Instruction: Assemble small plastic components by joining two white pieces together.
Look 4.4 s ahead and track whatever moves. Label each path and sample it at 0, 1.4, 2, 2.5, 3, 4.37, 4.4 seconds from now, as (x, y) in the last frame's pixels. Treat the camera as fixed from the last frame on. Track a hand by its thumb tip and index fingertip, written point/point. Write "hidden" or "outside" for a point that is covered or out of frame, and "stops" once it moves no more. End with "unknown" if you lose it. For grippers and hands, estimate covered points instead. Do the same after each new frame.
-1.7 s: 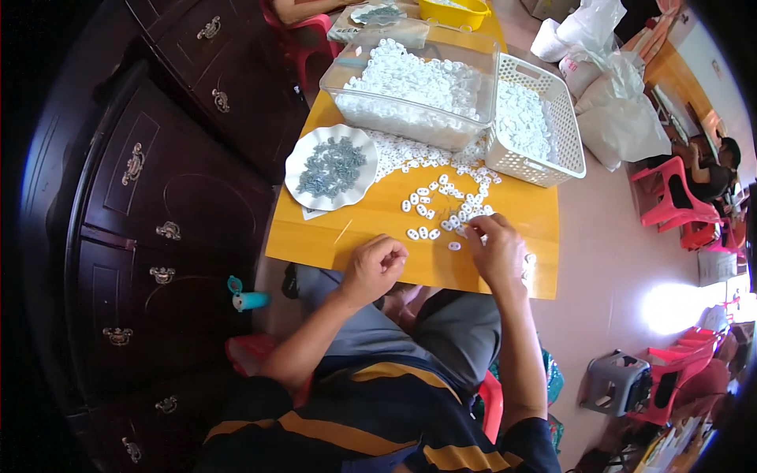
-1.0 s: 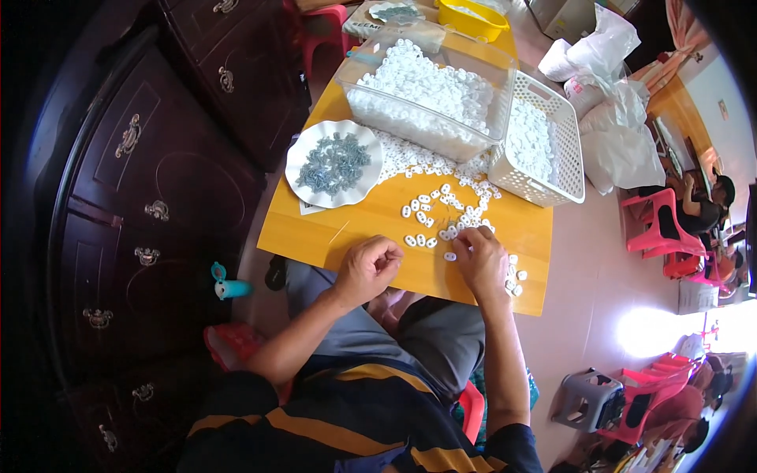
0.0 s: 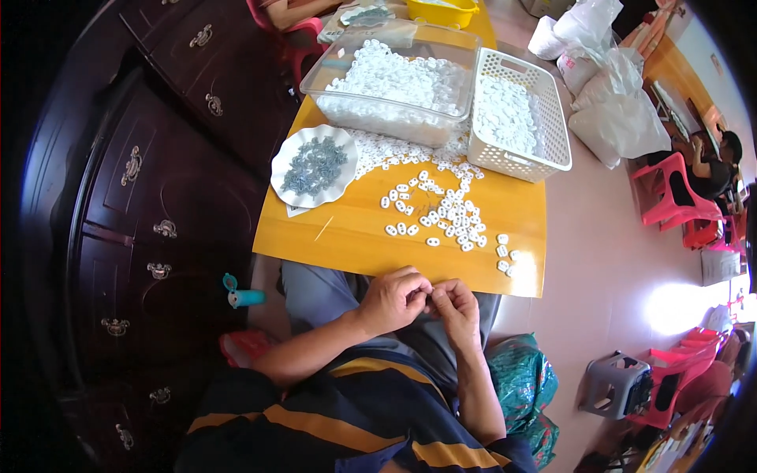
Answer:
white oval two-hole plastic piece: (392, 231) (392, 231) (392, 231) (392, 231) hidden (539, 365) (549, 387)
left hand: (423, 292)/(425, 289) (422, 289)/(426, 283) (419, 288)/(424, 281) (421, 289)/(426, 283) (411, 255)/(416, 235) (518, 347)/(535, 344) (528, 367)/(546, 365)
right hand: (437, 289)/(434, 292) (431, 291)/(425, 287) (430, 292)/(425, 287) (425, 293)/(421, 289) (441, 288)/(437, 282) (457, 266)/(463, 254) (464, 272)/(471, 257)

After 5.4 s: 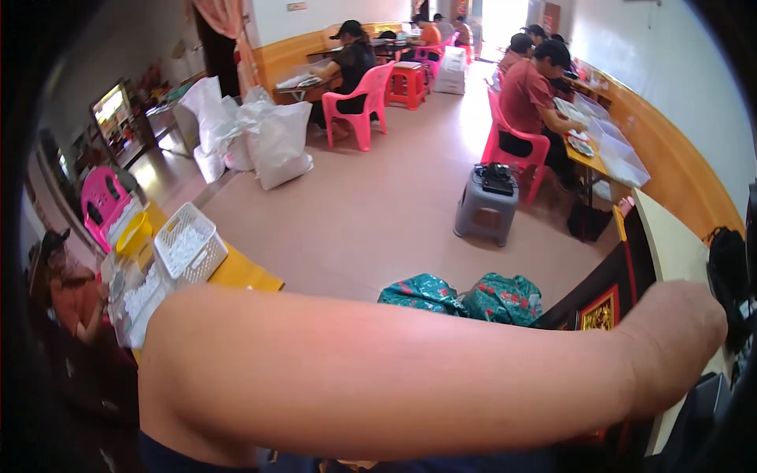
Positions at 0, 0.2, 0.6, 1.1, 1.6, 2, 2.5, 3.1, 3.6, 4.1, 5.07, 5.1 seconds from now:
white oval two-hole plastic piece: hidden hidden hidden (281, 337) (266, 346) (263, 348) (261, 349) (261, 347) (261, 350) (263, 355) stops
white oval two-hole plastic piece: hidden hidden hidden (204, 354) (219, 353) (232, 352) (249, 351) (242, 354) (247, 355) (252, 356) stops
left hand: (672, 366)/(681, 360) (670, 361)/(680, 346) (418, 205)/(409, 195) (210, 363)/(208, 358) (215, 360)/(213, 357) (235, 356)/(233, 349) (256, 358)/(250, 347) (245, 359)/(244, 352) (251, 359)/(251, 354) (258, 364)/(252, 353) stops
right hand: (379, 304)/(376, 296) (391, 296)/(387, 289) (302, 317)/(301, 313) (281, 333)/(279, 332) (265, 343)/(263, 343) (263, 345)/(261, 345) (262, 345)/(261, 347) (262, 343)/(260, 345) (262, 347)/(261, 349) (265, 352)/(264, 353) stops

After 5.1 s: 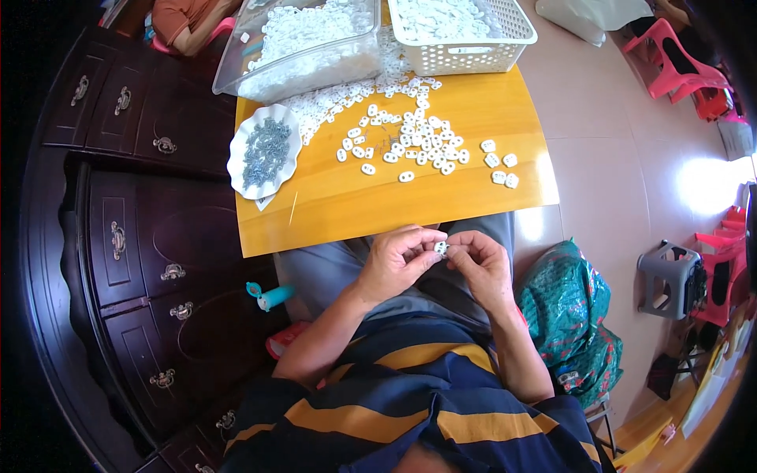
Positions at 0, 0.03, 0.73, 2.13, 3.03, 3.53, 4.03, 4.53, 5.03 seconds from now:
white oval two-hole plastic piece: (447, 248) (447, 248) (445, 248) (448, 249) (515, 172) hidden hidden hidden hidden
white oval two-hole plastic piece: (440, 247) (440, 247) (440, 250) (443, 249) (515, 172) hidden hidden hidden hidden
left hand: (435, 253)/(442, 236) (436, 253)/(443, 238) (447, 261)/(448, 233) (449, 253)/(449, 233) (403, 177)/(409, 156) (395, 177)/(406, 161) (371, 178)/(373, 165) (370, 169)/(374, 153) (383, 176)/(384, 159)
right hand: (450, 249)/(445, 246) (450, 249)/(445, 246) (449, 245)/(442, 249) (455, 242)/(445, 251) (518, 168)/(526, 177) (509, 163)/(512, 169) (515, 176)/(517, 181) (462, 194)/(463, 196) (433, 199)/(437, 199)

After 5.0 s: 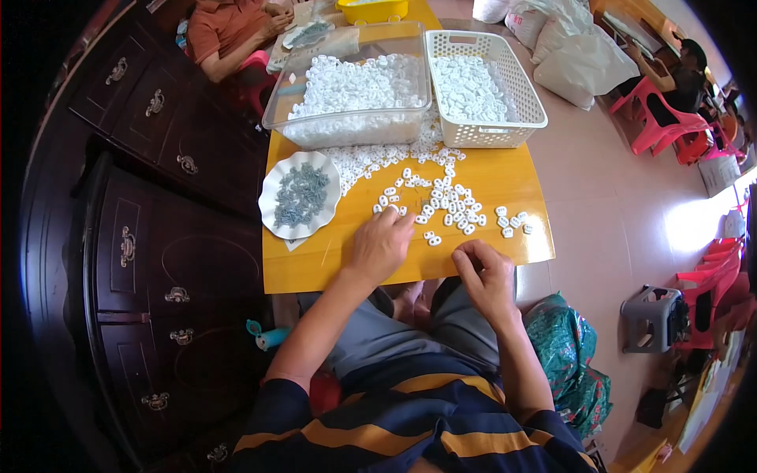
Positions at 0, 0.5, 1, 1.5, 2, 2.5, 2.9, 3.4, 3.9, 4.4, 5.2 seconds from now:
white oval two-hole plastic piece: (428, 235) (430, 246) (432, 258) (435, 271) (445, 295) (441, 291) stops
left hand: (410, 232)/(412, 217) (410, 261)/(412, 242) (413, 288)/(412, 275) (413, 284)/(410, 282) (440, 293)/(437, 291) (436, 289)/(437, 289) (436, 287)/(436, 287) (441, 287)/(441, 289) (436, 287)/(435, 287) (440, 286)/(439, 289) (444, 285)/(441, 285)
right hand: (458, 255)/(461, 255) (431, 234)/(439, 233) (427, 233)/(434, 233) (434, 269)/(442, 274) (445, 298)/(450, 297) (451, 292)/(449, 284) stops

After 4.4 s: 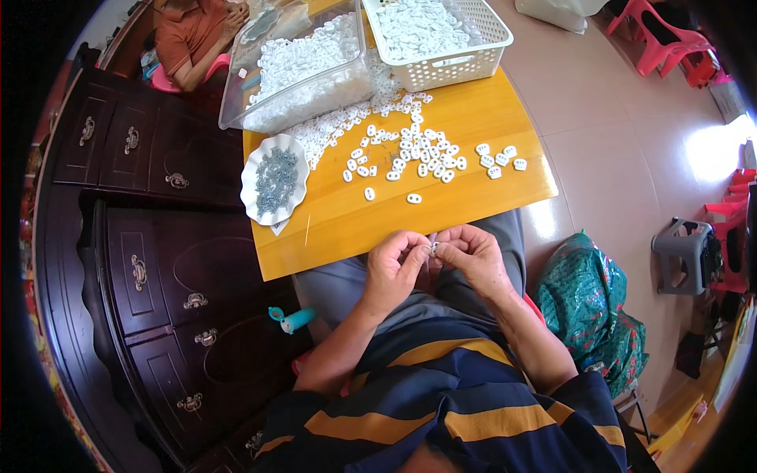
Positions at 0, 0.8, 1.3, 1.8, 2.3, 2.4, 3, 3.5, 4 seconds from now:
white oval two-hole plastic piece: (434, 246) (437, 243) (450, 227) (448, 227) (444, 231) (443, 232) (444, 235) stops
white oval two-hole plastic piece: (414, 199) (414, 199) (414, 199) (412, 202) (404, 218) (404, 221) (408, 220) (423, 230) (430, 235)
left hand: (426, 245)/(427, 248) (430, 243)/(427, 243) (410, 217)/(408, 200) (412, 204)/(408, 194) (404, 220)/(404, 211) (404, 222)/(404, 211) (406, 218)/(409, 215) (419, 229)/(422, 220) (425, 238)/(428, 226)
right hand: (439, 246)/(436, 243) (441, 244)/(439, 241) (455, 228)/(453, 224) (456, 227)/(453, 223) (448, 230)/(448, 228) (447, 231)/(447, 229) (448, 233)/(447, 231) (446, 238)/(444, 236) (446, 238)/(444, 237)

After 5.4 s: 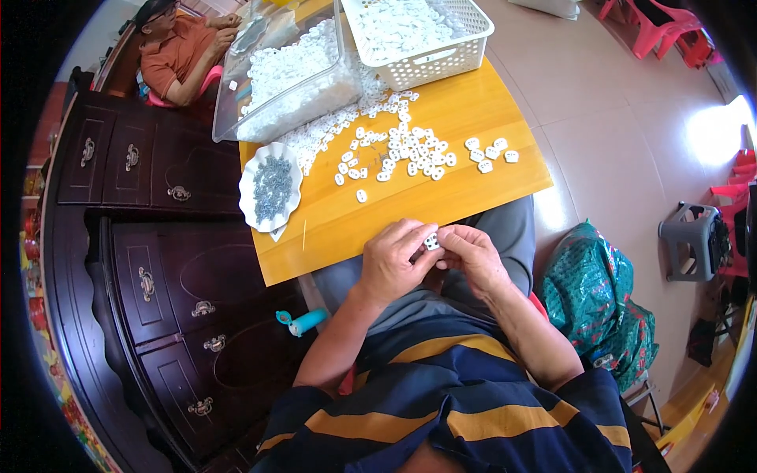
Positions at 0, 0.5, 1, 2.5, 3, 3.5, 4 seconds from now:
white oval two-hole plastic piece: (434, 240) (433, 243) (444, 233) (478, 182) stops
white oval two-hole plastic piece: (429, 241) (429, 244) (442, 233) (477, 182) stops
white oval two-hole plastic piece: (383, 176) (383, 176) (383, 176) (383, 176) (370, 181) (390, 207) (393, 211)
left hand: (436, 250)/(434, 226) (435, 251)/(436, 231) (411, 232)/(405, 210) (349, 190)/(345, 186) (376, 202)/(377, 180) (392, 229)/(397, 210) (368, 228)/(368, 222)

